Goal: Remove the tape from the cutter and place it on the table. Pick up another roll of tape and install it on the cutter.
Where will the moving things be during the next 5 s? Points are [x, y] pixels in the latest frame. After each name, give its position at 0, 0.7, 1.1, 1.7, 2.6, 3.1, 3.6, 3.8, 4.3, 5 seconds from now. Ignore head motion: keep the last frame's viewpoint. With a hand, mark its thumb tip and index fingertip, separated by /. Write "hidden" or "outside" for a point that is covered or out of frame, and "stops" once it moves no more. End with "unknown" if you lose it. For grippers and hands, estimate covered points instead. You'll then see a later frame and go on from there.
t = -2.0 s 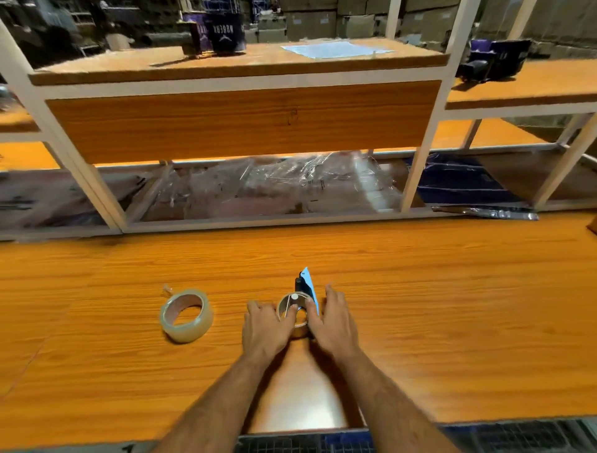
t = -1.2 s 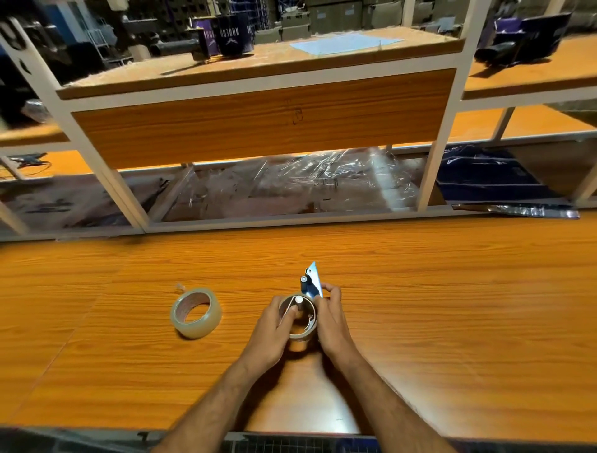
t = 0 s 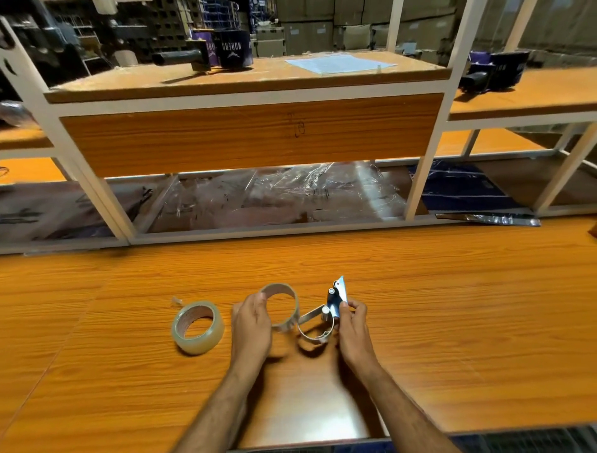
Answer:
blue tape cutter: [334, 305] [349, 321] [325, 318] [271, 317] [246, 325] [246, 327] [246, 326] [249, 329] [257, 331] [259, 327]
brown cardboard tape core: [279, 306] [297, 302] stops
clear tape roll: [198, 328] [198, 328] [198, 328] [195, 332] [187, 341] [203, 348] [210, 351] [214, 352] [223, 358] [225, 351]
left hand: [257, 295]/[268, 294] [285, 287]/[282, 298] [173, 325]/[155, 321] [179, 320]/[170, 330] [173, 329]/[172, 328] [187, 333]/[186, 332] [196, 336]/[192, 335] [197, 333]/[193, 329] [200, 293]/[208, 269] [197, 311]/[201, 288]
right hand: [344, 306]/[342, 306] [359, 324]/[354, 324] [333, 321]/[331, 320] [280, 318]/[279, 317] [246, 328]/[251, 326] [246, 333]/[249, 336] [228, 329]/[249, 336] [219, 351]/[252, 337] [232, 358]/[257, 342] [231, 347]/[261, 336]

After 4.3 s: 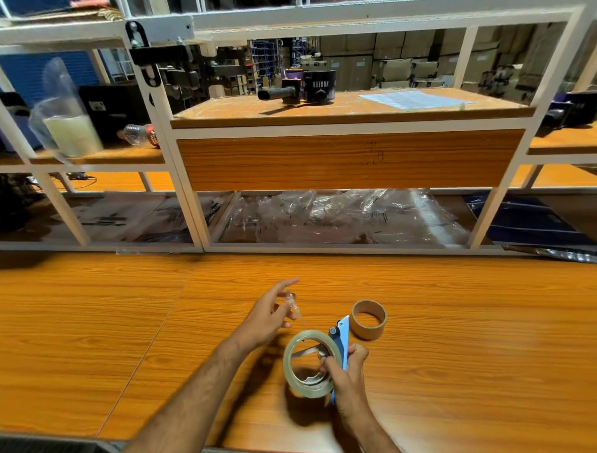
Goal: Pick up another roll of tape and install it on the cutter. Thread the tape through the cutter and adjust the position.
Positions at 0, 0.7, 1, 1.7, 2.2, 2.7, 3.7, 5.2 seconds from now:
blue tape cutter: [342, 342] [346, 338] [345, 338] [344, 338] [337, 342] [325, 341] [331, 339] [328, 343]
clear tape roll: [311, 363] [315, 357] [315, 358] [314, 363] [306, 370] [299, 381] [305, 375] [305, 382]
left hand: [291, 300]/[298, 278] [292, 316]/[295, 295] [283, 312]/[294, 302] [306, 306]/[313, 310] [283, 310]/[292, 316] [307, 322]/[310, 328] [309, 325]/[314, 335] [320, 333]/[326, 344]
right hand: [322, 364]/[341, 353] [324, 353]/[346, 347] [323, 356]/[346, 348] [316, 352]/[345, 343] [323, 337]/[328, 337] [315, 345]/[314, 343] [317, 344]/[319, 342] [322, 352]/[325, 342]

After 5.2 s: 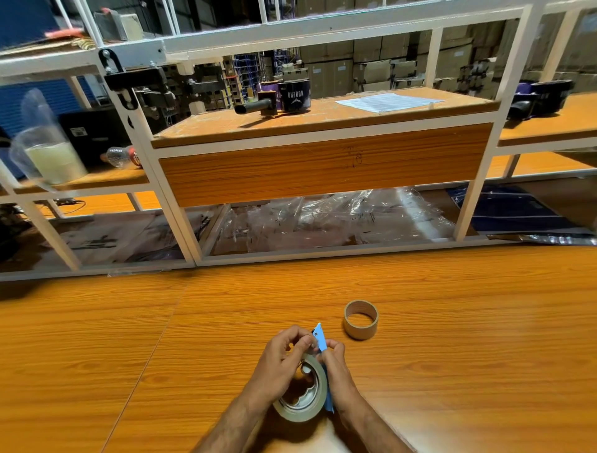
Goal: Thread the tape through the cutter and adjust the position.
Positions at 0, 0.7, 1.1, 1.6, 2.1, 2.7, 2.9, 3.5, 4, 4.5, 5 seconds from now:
blue tape cutter: [321, 346] [322, 352] [320, 352] [324, 350] [322, 349] [316, 347] [313, 348] [308, 342] [311, 330] [310, 342] [314, 339]
clear tape roll: [299, 388] [301, 393] [299, 393] [303, 393] [302, 392] [301, 393] [301, 395] [299, 389] [302, 374] [304, 385] [306, 381]
left hand: [311, 338]/[317, 348] [307, 339]/[310, 340] [306, 335]/[309, 337] [308, 339]/[312, 339] [304, 338]/[306, 341] [291, 325]/[297, 331] [287, 325]/[293, 332] [277, 315]/[281, 318] [290, 298]/[300, 297] [312, 316]/[318, 310] [320, 303]/[317, 319]
right hand: [315, 356]/[318, 346] [318, 361]/[320, 352] [316, 362]/[319, 350] [309, 356]/[320, 351] [314, 356]/[319, 350] [303, 358]/[314, 343] [300, 367]/[312, 345] [294, 360]/[304, 338] [303, 348]/[311, 330] [300, 358]/[309, 338] [305, 357]/[318, 335]

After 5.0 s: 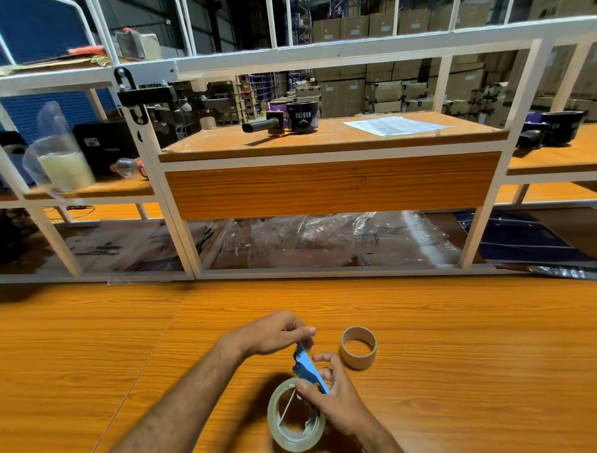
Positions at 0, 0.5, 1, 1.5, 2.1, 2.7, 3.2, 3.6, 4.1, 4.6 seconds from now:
blue tape cutter: [308, 368] [306, 360] [304, 369] [308, 375] [305, 371] [299, 375] [290, 377] [294, 355] [299, 360] [281, 360]
clear tape roll: [297, 414] [293, 403] [288, 411] [291, 417] [289, 415] [278, 417] [266, 418] [273, 390] [276, 393] [262, 392]
left hand: [316, 330]/[312, 347] [278, 345]/[285, 346] [296, 333]/[294, 353] [299, 337]/[297, 339] [296, 356]/[301, 346] [293, 360]/[298, 351] [291, 358]/[296, 346] [265, 358]/[272, 359] [268, 365]/[277, 365] [258, 368]/[266, 367]
right hand: [296, 388]/[312, 363] [291, 379]/[307, 356] [286, 384]/[302, 360] [289, 390]/[302, 365] [283, 387]/[300, 362] [279, 384]/[290, 370] [269, 383]/[280, 372] [281, 366]/[292, 358] [285, 366]/[296, 366] [270, 366]/[277, 364]

